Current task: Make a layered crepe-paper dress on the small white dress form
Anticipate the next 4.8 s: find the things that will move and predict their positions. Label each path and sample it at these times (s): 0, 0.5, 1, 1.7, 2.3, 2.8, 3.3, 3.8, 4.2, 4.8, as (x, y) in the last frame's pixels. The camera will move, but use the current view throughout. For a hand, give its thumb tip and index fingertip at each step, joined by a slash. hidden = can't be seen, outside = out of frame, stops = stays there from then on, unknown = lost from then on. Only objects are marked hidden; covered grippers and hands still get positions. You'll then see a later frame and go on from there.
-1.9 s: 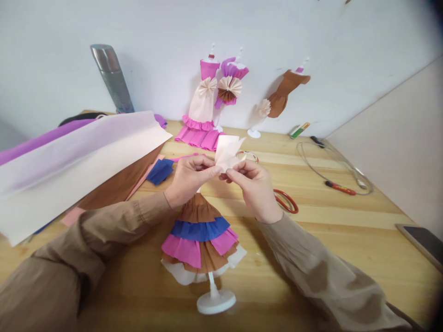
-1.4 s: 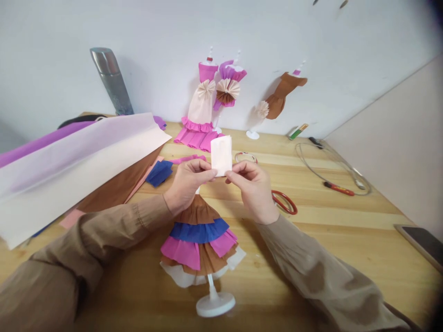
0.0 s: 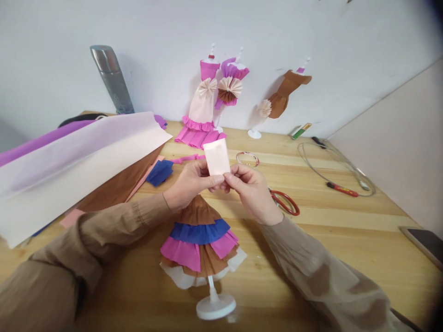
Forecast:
small cream crepe-paper piece: (217, 158) (217, 160) (216, 169) (220, 173) (217, 168) (216, 169) (218, 170) (215, 167) (214, 166) (230, 177)
scissors with yellow and red handles: (281, 201) (281, 201) (281, 201) (281, 201) (265, 196) (270, 195) (264, 195) (250, 188) (249, 188) (258, 180)
left hand: (232, 179)/(225, 176) (226, 169)/(216, 176) (223, 167)/(213, 176) (220, 165)/(219, 172) (210, 162)/(215, 164) (211, 164)/(215, 166) (220, 164)/(219, 169) (222, 168)/(221, 170) (221, 167)/(222, 170) (221, 203)/(233, 191)
right hand: (222, 173)/(227, 181) (222, 174)/(226, 180) (219, 180)/(226, 182) (236, 175)/(238, 180) (273, 197)/(265, 184) (280, 205)/(275, 187) (250, 204)/(249, 177) (239, 201)/(237, 176) (240, 199)/(242, 178) (236, 177)/(240, 179)

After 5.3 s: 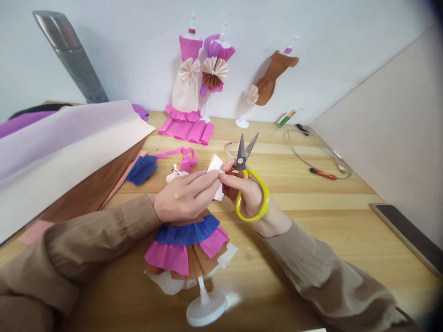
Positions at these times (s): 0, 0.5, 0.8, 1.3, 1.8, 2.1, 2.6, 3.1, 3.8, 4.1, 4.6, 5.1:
small cream crepe-paper piece: (216, 172) (218, 182) (212, 173) (204, 162) (194, 149) (196, 151) (196, 152) (195, 152) (196, 153) (195, 152) (204, 163) (203, 164)
scissors with yellow and red handles: (244, 173) (248, 174) (249, 174) (252, 172) (238, 184) (236, 186) (236, 187) (235, 186) (236, 187) (236, 188) stops
left hand: (212, 200)/(222, 190) (228, 184)/(216, 192) (224, 180)/(205, 192) (212, 170)/(215, 170) (203, 155)/(201, 160) (205, 157)/(206, 161) (207, 159)/(204, 166) (205, 160)/(206, 164) (205, 160)/(202, 166) (209, 160)/(207, 164) (216, 169)/(216, 169) (218, 169)/(217, 171)
right hand: (220, 174)/(227, 172) (221, 182)/(228, 173) (218, 183)/(229, 177) (222, 177)/(231, 173) (216, 194)/(222, 174) (214, 193)/(221, 179) (214, 194)/(225, 186) (213, 192)/(229, 189) (215, 189)/(235, 193) (215, 194)/(230, 192) stops

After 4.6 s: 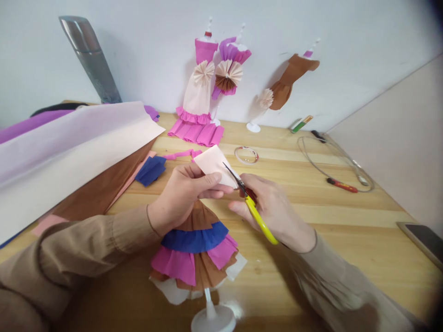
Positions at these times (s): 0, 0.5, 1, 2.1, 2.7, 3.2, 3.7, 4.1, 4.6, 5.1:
small cream crepe-paper piece: (216, 167) (216, 168) (216, 169) (189, 125) (198, 134) (214, 183) (229, 175) (214, 181) (223, 193) (217, 189)
scissors with yellow and red handles: (247, 196) (245, 197) (245, 196) hidden (247, 229) (250, 244) stops
left hand: (229, 174)/(229, 174) (232, 175)/(229, 177) (232, 175)/(231, 179) (201, 133)/(187, 155) (209, 146)/(190, 167) (216, 192)/(205, 196) (228, 194)/(233, 161) (216, 172)/(210, 189) (224, 174)/(217, 173) (220, 169)/(216, 154)

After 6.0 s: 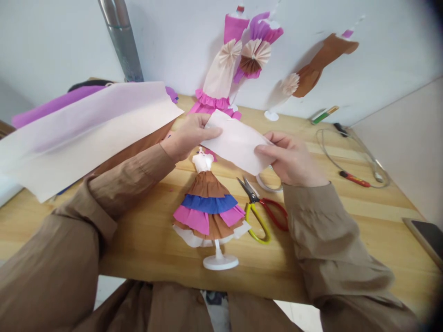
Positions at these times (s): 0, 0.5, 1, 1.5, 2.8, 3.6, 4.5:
small cream crepe-paper piece: (237, 144) (247, 135) (246, 135) (247, 135) (218, 169) (220, 185) (222, 193)
scissors with yellow and red handles: (259, 207) (259, 207) (259, 207) (259, 207) (256, 205) (273, 192) (275, 194)
left hand: (222, 133)/(223, 133) (222, 134)/(223, 136) (220, 132)/(221, 137) (222, 134)/(220, 138) (228, 155)/(235, 156) (244, 168)/(245, 178) (244, 174)/(246, 185)
right hand: (254, 148)/(262, 148) (271, 129)/(282, 133) (277, 125)/(281, 131) (278, 123)/(280, 126) (264, 214)/(258, 197) (270, 209)/(255, 187) (253, 196)/(252, 188)

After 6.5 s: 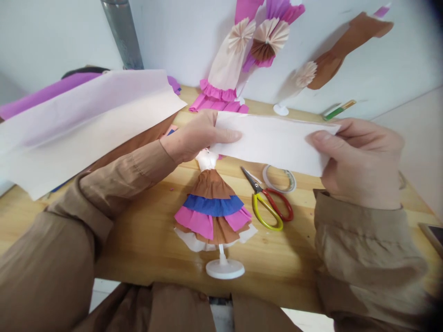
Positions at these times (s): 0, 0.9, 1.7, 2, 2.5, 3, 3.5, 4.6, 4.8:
small cream crepe-paper piece: (271, 142) (225, 155) (255, 137) (274, 125) (268, 164) (262, 148) stops
narrow pink crepe-paper strip: (218, 129) (218, 129) (218, 129) (218, 129) (218, 129) (218, 135) (222, 131) (244, 92) (256, 110)
left hand: (242, 139)/(241, 138) (196, 152)/(193, 147) (204, 134)/(204, 137) (204, 96)/(219, 96) (221, 108)/(223, 115) (213, 117)/(216, 118) (215, 125)/(228, 121) (233, 109)/(216, 123) (239, 129)/(219, 137)
right hand: (304, 137)/(320, 134) (245, 161)/(248, 158) (284, 147)/(291, 139) (315, 137)/(316, 128) (288, 141)/(284, 137) (223, 155)/(219, 158) (236, 146)/(233, 149) (237, 143)/(253, 92) (257, 126)/(255, 124)

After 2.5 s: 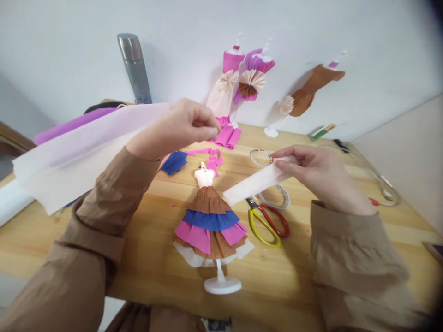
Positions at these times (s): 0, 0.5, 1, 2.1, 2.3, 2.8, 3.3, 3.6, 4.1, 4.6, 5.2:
small cream crepe-paper piece: (256, 182) (250, 168) stops
narrow pink crepe-paper strip: (212, 157) (212, 157) (214, 154) (222, 133) (230, 146) (237, 149) (237, 141) (252, 130) (259, 130) (243, 142) (249, 142)
left hand: (213, 138)/(215, 143) (210, 142)/(212, 143) (212, 148)/(223, 145) (224, 137)/(210, 148) (229, 153)/(213, 160) (230, 158)/(217, 163) (203, 156)/(199, 157) (202, 151)/(198, 153) (201, 140)/(190, 142) (235, 150)/(223, 156) (217, 145)/(205, 150)
right hand: (273, 162)/(271, 159) (220, 174)/(216, 176) (231, 166)/(228, 168) (228, 164)/(238, 125) (244, 151)/(243, 149) (238, 159)/(238, 152) (275, 152)/(272, 145) (309, 139)/(310, 128) (323, 129)/(326, 132) (235, 167)/(238, 132) (271, 151)/(271, 143)

